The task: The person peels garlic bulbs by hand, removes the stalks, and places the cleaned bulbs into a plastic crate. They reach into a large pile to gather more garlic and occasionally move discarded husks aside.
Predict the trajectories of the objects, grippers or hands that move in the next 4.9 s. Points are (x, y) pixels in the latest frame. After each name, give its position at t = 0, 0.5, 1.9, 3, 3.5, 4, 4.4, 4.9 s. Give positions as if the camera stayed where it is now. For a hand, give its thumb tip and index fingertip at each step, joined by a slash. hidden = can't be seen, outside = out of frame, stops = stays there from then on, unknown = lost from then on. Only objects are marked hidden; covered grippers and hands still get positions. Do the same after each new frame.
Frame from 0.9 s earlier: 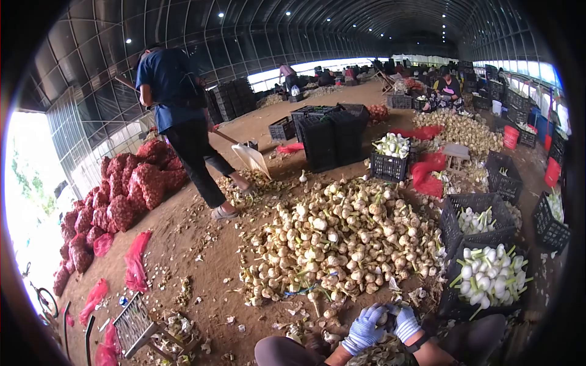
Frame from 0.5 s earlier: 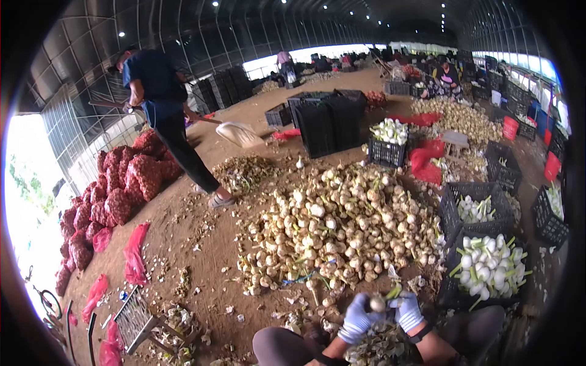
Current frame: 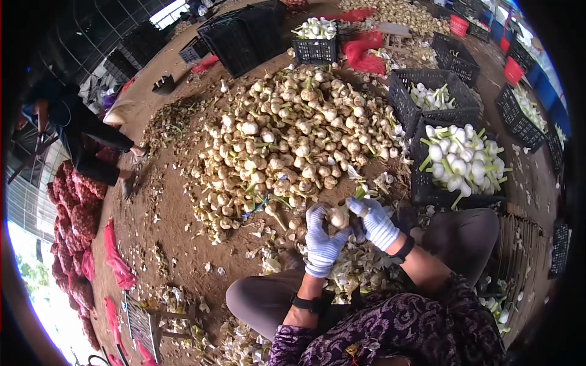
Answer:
garlic bulb with green stalk: (338, 218) (341, 220) (340, 229) (347, 216) (349, 217) (351, 215) (344, 217) (344, 216)
left hand: (349, 229)/(333, 209) (348, 228)/(338, 212) (332, 218)/(337, 217) (328, 224)/(318, 211) (333, 214)/(342, 221) (332, 222)/(339, 223) (336, 219)/(341, 222) (340, 219)/(346, 220)
right hand: (352, 200)/(348, 209) (350, 209)/(344, 203) (356, 224)/(343, 210) (355, 213)/(355, 210) (355, 209)/(353, 207) (360, 203)/(355, 200) (351, 215)/(348, 210) (352, 212)/(347, 208)

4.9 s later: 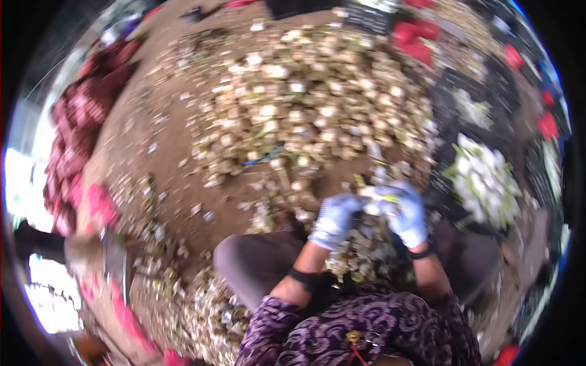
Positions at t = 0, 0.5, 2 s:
garlic bulb with green stalk: (372, 200) (381, 193) (384, 190)
left hand: (363, 202)/(369, 204) (366, 201)/(365, 203) (383, 231)/(386, 228)
right hand: (385, 200)/(379, 193) (398, 182)/(393, 176) (399, 188)/(392, 183)

